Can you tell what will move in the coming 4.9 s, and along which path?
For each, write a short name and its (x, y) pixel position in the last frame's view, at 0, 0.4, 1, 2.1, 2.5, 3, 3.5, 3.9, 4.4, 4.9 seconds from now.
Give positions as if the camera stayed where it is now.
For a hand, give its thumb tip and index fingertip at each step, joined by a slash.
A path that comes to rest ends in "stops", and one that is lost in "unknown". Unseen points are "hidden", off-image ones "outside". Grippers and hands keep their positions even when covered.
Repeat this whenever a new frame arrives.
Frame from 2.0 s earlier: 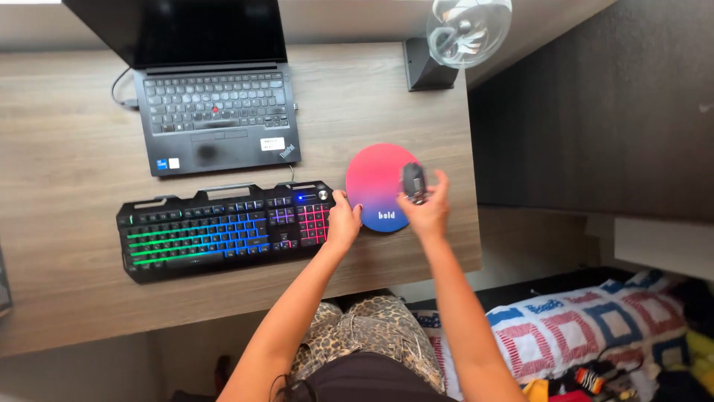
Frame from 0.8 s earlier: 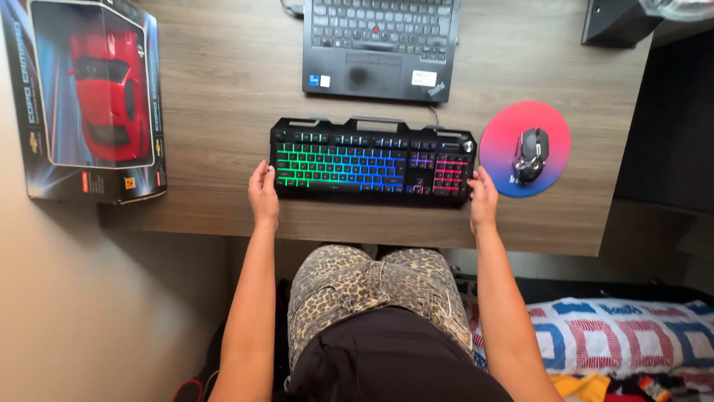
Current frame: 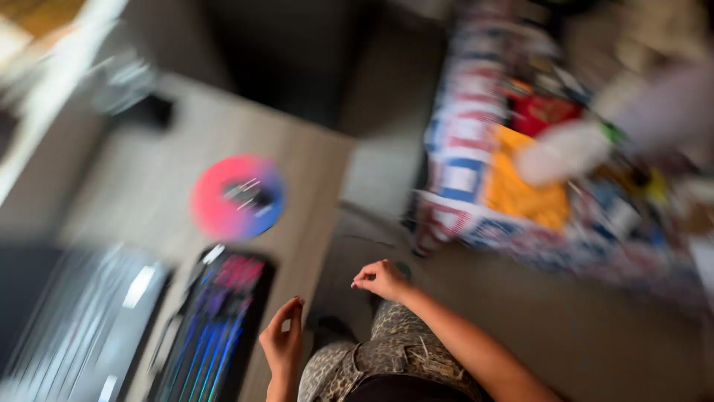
gray building-brick figure: hidden (539, 69) (539, 69) (531, 63) (508, 29) (482, 73) (387, 241) outside outside outside
small orange striped pen holder with pens: hidden (512, 89) (512, 89) (512, 89) (518, 88) (518, 122) (424, 207) (210, 381) outside outside
left hand: (298, 306)/(299, 301) (461, 226)/(455, 236) (485, 121)/(490, 120) (517, 71)/(525, 62) (504, 46)/(497, 30) (493, 100)/(463, 75) (416, 250)/(355, 243) outside outside outside
right hand: (356, 284)/(355, 285) (517, 260)/(518, 245) (517, 168)/(512, 163) (516, 95)/(533, 87) (508, 90)/(521, 84) (512, 132)/(523, 117) (426, 222)/(423, 218) (223, 389)/(203, 376) outside outside

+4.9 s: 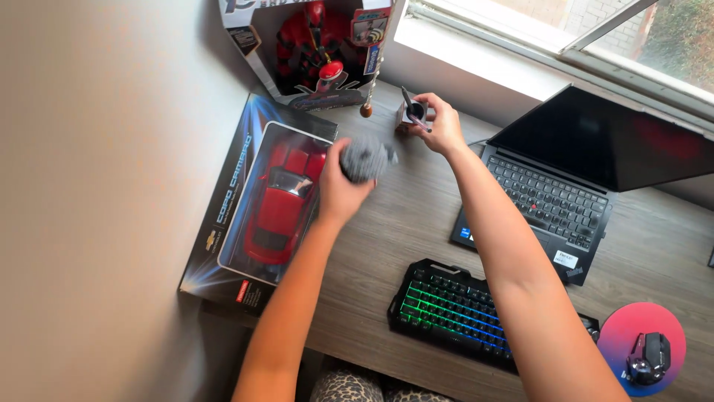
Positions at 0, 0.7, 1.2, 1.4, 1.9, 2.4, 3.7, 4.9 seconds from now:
gray building-brick figure: (365, 160) (376, 111) (374, 109) (376, 110) (379, 115) (374, 124) outside outside
small orange striped pen holder with pens: (414, 115) (419, 112) (423, 110) (439, 117) (478, 313) (478, 386) outside outside
left hand: (373, 180)/(348, 137) (371, 134)/(360, 86) (372, 131)/(349, 85) (381, 165)/(359, 127) (380, 143)/(376, 91) (362, 148)/(378, 97) outside (662, 269)/(679, 234)
right hand: (407, 127)/(415, 100) (410, 129)/(416, 101) (412, 127)/(417, 102) (426, 133)/(431, 105) (470, 327)/(482, 295) (456, 390)/(477, 367) (708, 347)/outside (674, 269)/(704, 257)

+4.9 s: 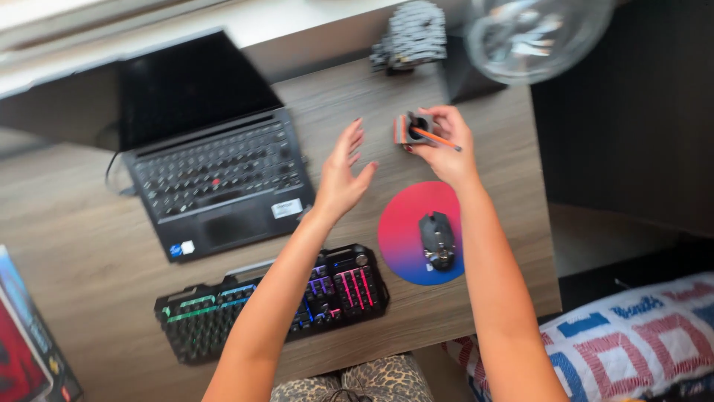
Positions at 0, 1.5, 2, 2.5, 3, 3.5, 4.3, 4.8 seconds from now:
small orange striped pen holder with pens: (413, 128) (342, 44) stops
right hand: (408, 146)/(425, 114) outside outside outside outside outside outside outside

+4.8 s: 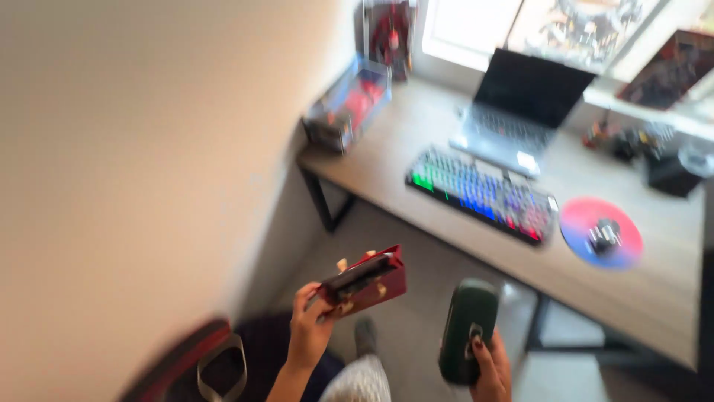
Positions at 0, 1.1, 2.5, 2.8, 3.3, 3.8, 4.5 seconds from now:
red gift bag: (363, 284) (413, 88) hidden hidden hidden hidden hidden
green glasses case: (469, 332) (430, 120) hidden hidden hidden hidden hidden
left hand: (337, 305)/(335, 303) (399, 97)/(397, 94) outside/(397, 396) outside outside outside outside
right hand: (475, 338)/(471, 318) (414, 130)/(441, 128) (334, 387)/(336, 396) outside outside outside outside

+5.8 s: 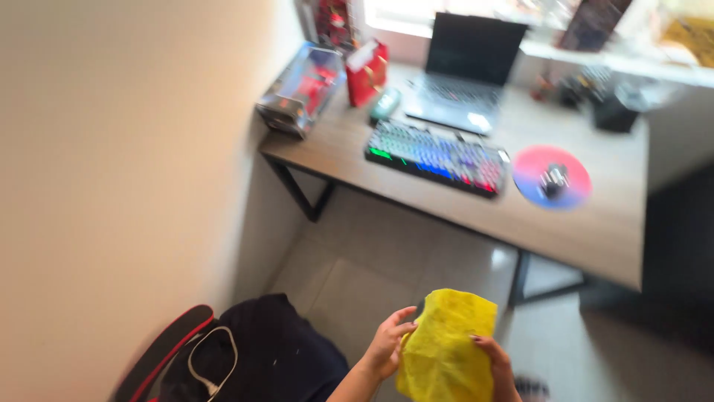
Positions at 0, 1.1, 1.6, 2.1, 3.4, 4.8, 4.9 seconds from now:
yellow cleaning cloth: (448, 346) (297, 92) (326, 58) (293, 95) (309, 88) (421, 326) (426, 372)
left hand: (416, 322)/(416, 309) (275, 108)/(269, 116) (265, 102)/(277, 116) (261, 109)/(272, 112) (268, 108)/(280, 119) (425, 292)/(447, 290) (440, 336)/(479, 330)
right hand: (472, 338)/(449, 327) (275, 97)/(284, 87) (317, 53)/(323, 47) (276, 95)/(271, 87) (291, 84)/(300, 68) (441, 385)/(442, 350) outside

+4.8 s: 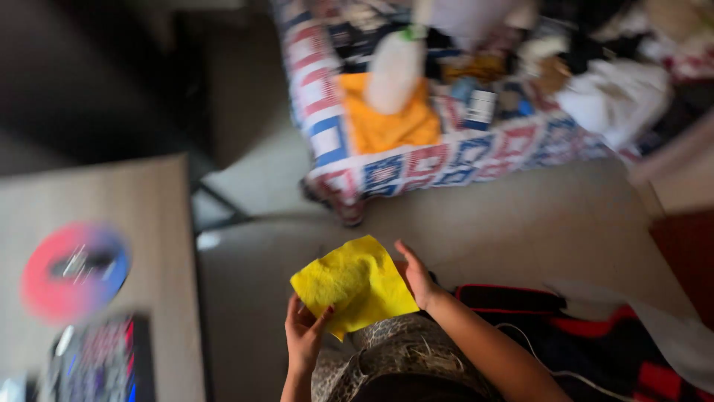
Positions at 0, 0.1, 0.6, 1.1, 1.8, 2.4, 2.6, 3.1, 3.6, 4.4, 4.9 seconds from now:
yellow cleaning cloth: (354, 286) (380, 262) (449, 166) (452, 123) (417, 84) stops
plain black mouse: hidden hidden (506, 64) (506, 64) (517, 62) (530, 74) (523, 66) (511, 92) (487, 99) hidden hidden
small blue box with white label: (480, 108) (480, 108) (480, 108) (480, 108) (480, 108) (498, 79) (490, 75) (473, 94) (460, 99) (464, 119) (446, 132)
left hand: (330, 307)/(310, 285) (356, 269)/(325, 240) (443, 135)/(445, 125) (437, 101)/(438, 98) (464, 106)/(445, 102) (523, 48)/(506, 53) (521, 54)/(499, 53) (477, 72)/(479, 72) (461, 94)/(456, 89) (456, 116)/(458, 138) (442, 118)/(434, 129)
right hand: (391, 250)/(364, 262) (425, 235)/(401, 235) (473, 168)/(477, 164) (512, 79)/(512, 84) (515, 54)/(512, 58) (510, 67)/(497, 66) (502, 63)/(493, 61) (490, 90)/(481, 91) (477, 94)/(473, 92) (457, 84)/(453, 89) (462, 118)/(465, 122)

